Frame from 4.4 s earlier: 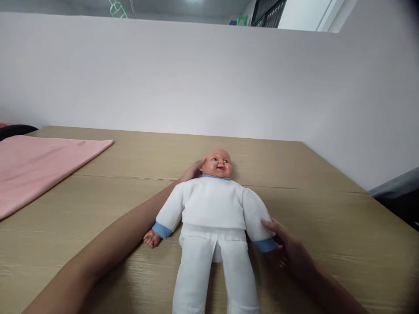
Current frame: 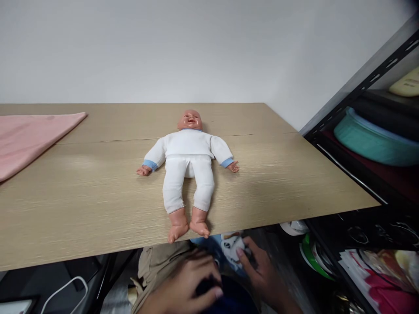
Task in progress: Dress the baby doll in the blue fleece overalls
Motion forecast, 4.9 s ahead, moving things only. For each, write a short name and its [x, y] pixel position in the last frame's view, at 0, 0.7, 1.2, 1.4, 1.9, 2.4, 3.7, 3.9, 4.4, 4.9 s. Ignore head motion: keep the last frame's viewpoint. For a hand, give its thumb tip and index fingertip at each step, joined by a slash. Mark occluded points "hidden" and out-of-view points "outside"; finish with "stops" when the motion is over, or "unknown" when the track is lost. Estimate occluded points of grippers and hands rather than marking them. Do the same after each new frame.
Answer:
blue fleece overalls: [224, 253] hidden hidden hidden [203, 235] [218, 229] hidden hidden hidden [149, 266]
left hand: [224, 291]/[222, 290] [242, 265]/[229, 244] [196, 237]/[195, 208] [190, 207]/[193, 210] [216, 221]/[223, 166] [179, 177]/[182, 124] [155, 258]/[194, 236] outside/[175, 296] [174, 249]/[173, 229] [166, 233]/[172, 211]
right hand: [238, 250]/[236, 252] [252, 246]/[254, 216] [249, 201]/[236, 189] [241, 194]/[241, 186] [241, 188]/[236, 179] [235, 183]/[237, 178] [209, 233]/[200, 233] [195, 233]/[185, 227] [190, 243]/[186, 236] [192, 231]/[179, 203]

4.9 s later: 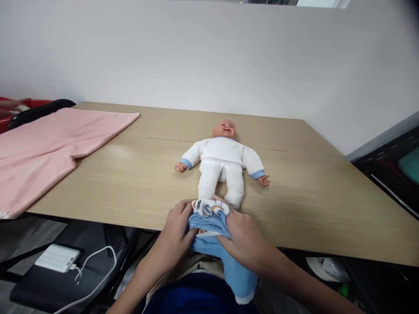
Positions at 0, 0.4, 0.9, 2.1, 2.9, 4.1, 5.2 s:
blue fleece overalls: [215, 237] [215, 231] [219, 219] [220, 207] [231, 214] [243, 221] [237, 225]
left hand: [196, 226]/[203, 209] [196, 222]/[203, 202] [201, 206]/[202, 196] [200, 182]/[204, 164] [227, 200]/[231, 198] [239, 215]/[240, 204] [228, 222]/[248, 204]
right hand: [219, 232]/[209, 202] [214, 226]/[208, 202] [226, 207]/[220, 204] [227, 198]/[217, 186] [251, 235]/[233, 222] [255, 226]/[252, 214] [251, 232]/[253, 222]

